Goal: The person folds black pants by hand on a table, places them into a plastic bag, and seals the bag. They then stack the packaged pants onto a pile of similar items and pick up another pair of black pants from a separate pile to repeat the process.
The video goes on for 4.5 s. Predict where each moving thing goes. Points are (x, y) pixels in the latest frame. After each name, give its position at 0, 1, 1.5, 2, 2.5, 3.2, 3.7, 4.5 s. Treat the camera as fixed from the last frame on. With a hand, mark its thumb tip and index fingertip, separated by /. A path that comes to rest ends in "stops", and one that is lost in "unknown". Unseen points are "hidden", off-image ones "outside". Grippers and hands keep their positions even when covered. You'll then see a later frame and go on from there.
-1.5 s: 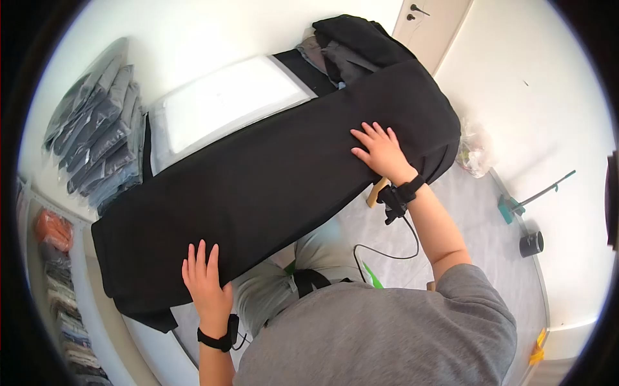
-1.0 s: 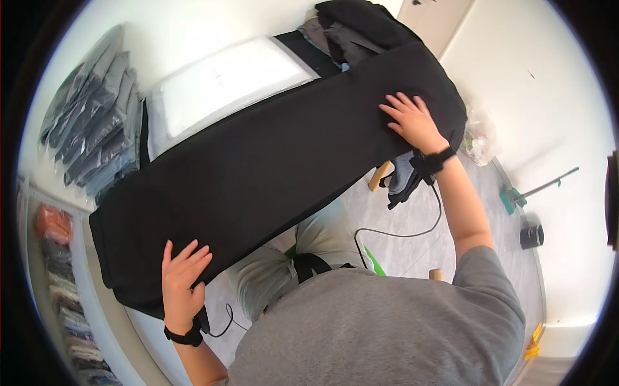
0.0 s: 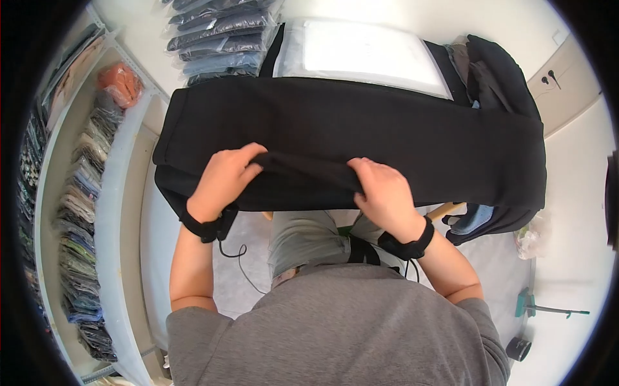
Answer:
black pants: (343, 145) (355, 147) (368, 148) (409, 159) (437, 153) (425, 141) (429, 150) (360, 143)
left hand: (255, 169)/(262, 155) (256, 188)/(279, 175) (251, 196)/(273, 177) (248, 194)/(268, 174) (251, 192)/(266, 175) (262, 192)/(270, 180) (257, 194)/(266, 177) (247, 193)/(272, 172)
right hand: (360, 189)/(355, 165) (426, 199)/(429, 176) (465, 187)/(462, 169) (524, 188)/(526, 178) (551, 204)/(555, 187) (529, 121)/(533, 118) (546, 181)/(549, 191) (373, 199)/(382, 163)

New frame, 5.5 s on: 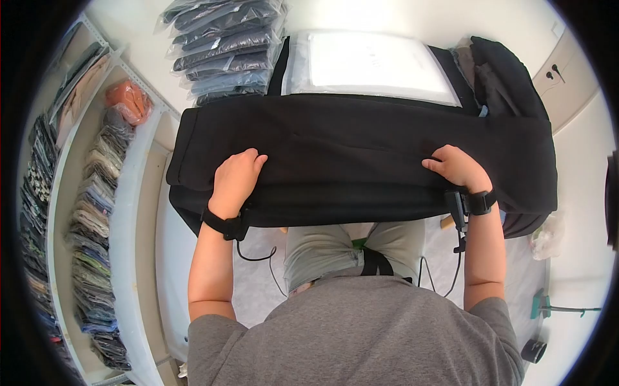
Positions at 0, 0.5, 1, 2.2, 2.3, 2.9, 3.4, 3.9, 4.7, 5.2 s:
black pants: (353, 145) (359, 143) (355, 148) (413, 160) (408, 160) (381, 163) (348, 161) (350, 160) (321, 156) (330, 155)
left hand: (263, 156)/(251, 165) (265, 156)/(251, 165) (213, 179)/(213, 169) (311, 166)/(301, 130) (306, 165)/(295, 122) (273, 234)/(281, 221) (165, 176)/(166, 178) (177, 151)/(167, 145) (256, 148)/(260, 127) (263, 92)/(263, 102)
right hand: (424, 165)/(435, 164) (369, 172)/(353, 157) (334, 176)/(330, 152) (492, 206)/(498, 190) (509, 210)/(513, 192) (553, 197)/(547, 193) (556, 193)/(549, 188) (548, 95)/(534, 88) (305, 178)/(297, 156) (384, 179)/(374, 160)

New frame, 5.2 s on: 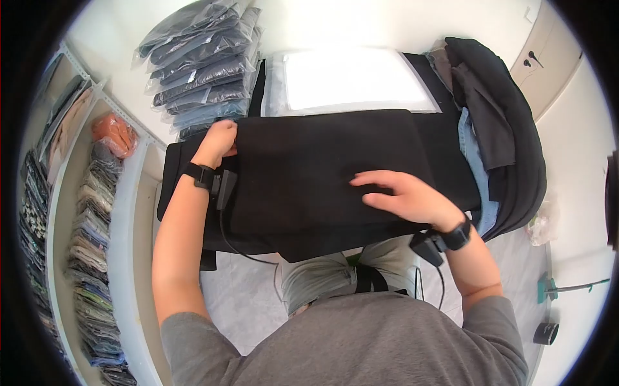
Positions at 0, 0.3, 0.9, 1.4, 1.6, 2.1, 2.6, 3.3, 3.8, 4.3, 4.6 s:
black pants: (314, 179) (306, 184) (297, 183) (271, 184) (273, 184) (274, 190) (295, 151) (324, 168) (326, 163) (331, 160) (328, 154)
left hand: (242, 123)/(244, 132) (244, 133)/(238, 151) (212, 142)/(216, 130) (165, 183)/(167, 182) (167, 186)/(164, 186) (176, 189)/(176, 196) (150, 154)/(160, 152) (266, 209)/(275, 191) (332, 230)/(358, 213) (342, 228)/(346, 216) (340, 212)/(330, 208)
right hand: (368, 201)/(356, 183) (419, 204)/(414, 188) (437, 191)/(427, 173) (411, 196)/(412, 175) (393, 190)/(400, 167) (377, 183)/(386, 176) (415, 146)/(410, 127) (416, 218)/(411, 201) (421, 208)/(420, 195) (384, 234)/(378, 211) (403, 210)/(408, 197)

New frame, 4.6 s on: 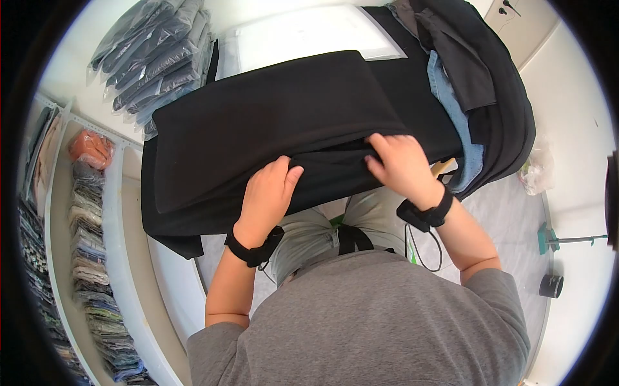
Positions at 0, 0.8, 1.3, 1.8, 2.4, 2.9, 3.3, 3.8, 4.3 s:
black pants: (276, 114) (260, 106) (259, 111) (270, 119) (270, 124) (255, 129) (267, 123) (262, 125) (276, 110)
left hand: (298, 171)/(288, 169) (291, 142)/(278, 150) (287, 139)/(278, 137) (270, 157)/(259, 155) (258, 169)/(243, 160) (143, 203)/(140, 202) (172, 172)/(166, 177) (162, 164)/(169, 167) (136, 122)/(151, 107)
right hand: (370, 160)/(373, 145) (359, 131)/(356, 107) (350, 111)/(345, 100) (401, 141)/(387, 120) (317, 161)/(286, 146) (311, 170)/(281, 157) (332, 162)/(322, 131) (280, 166)/(275, 141) (281, 168)/(276, 143)

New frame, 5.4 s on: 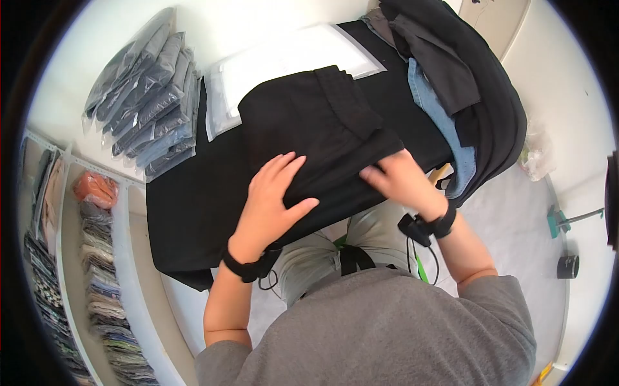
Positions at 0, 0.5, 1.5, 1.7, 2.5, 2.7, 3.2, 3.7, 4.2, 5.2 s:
black pants: (314, 133) (310, 130) (305, 135) (311, 131) (385, 149) (396, 149) (526, 130) (513, 138) (515, 141) (503, 146)
clear plastic zip bag: (285, 58) (285, 58) (285, 58) (285, 58) (285, 71) (287, 81) (316, 121) (310, 114) (315, 112) (288, 68)
clear plastic zip bag: hidden hidden hidden hidden hidden hidden (281, 133) (289, 127) (297, 126) (271, 70)
left hand: (308, 200)/(302, 159) (305, 193)/(320, 168) (317, 218)/(333, 176) (286, 193)/(297, 172) (216, 130)/(216, 137) (215, 138)/(216, 148) (329, 183)/(328, 162) (292, 172)/(275, 145) (298, 171)/(297, 163) (246, 129)/(246, 115)
right hand: (367, 172)/(374, 169) (342, 118)/(336, 80) (344, 110)/(336, 121) (352, 115)/(336, 110) (439, 159)/(424, 155) (453, 154)/(435, 146) (579, 192)/(575, 171) (572, 178)/(559, 156) (576, 173)/(559, 152) (556, 171)/(541, 151)

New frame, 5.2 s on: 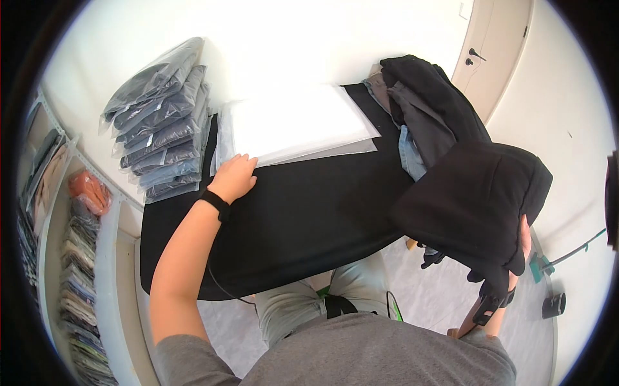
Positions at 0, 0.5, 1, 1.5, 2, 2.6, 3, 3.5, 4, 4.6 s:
black pants: (476, 205) (474, 209) (473, 202) (481, 218) (474, 220) (434, 207) (343, 196) (335, 201) (353, 199) (354, 225)
clear plastic zip bag: (295, 125) (298, 124) (324, 192) (346, 199) (345, 194) (266, 193) stops
left hand: (251, 176)/(252, 163) (247, 153)/(247, 154) (335, 206)/(343, 189) (299, 221)/(291, 190) (296, 162)/(298, 138) (306, 205)/(304, 194) (304, 226)/(306, 210) (309, 228)/(301, 208) (295, 203)/(295, 178) (307, 223)/(302, 211)
right hand: (524, 219)/(511, 205) (520, 220)/(503, 208) (526, 225)/(511, 209) (532, 237)/(518, 222) (527, 238)/(512, 222) (495, 209)/(473, 198) (385, 174)/(374, 176) (378, 176)/(365, 188) (412, 208)/(400, 194) (400, 221)/(384, 224)

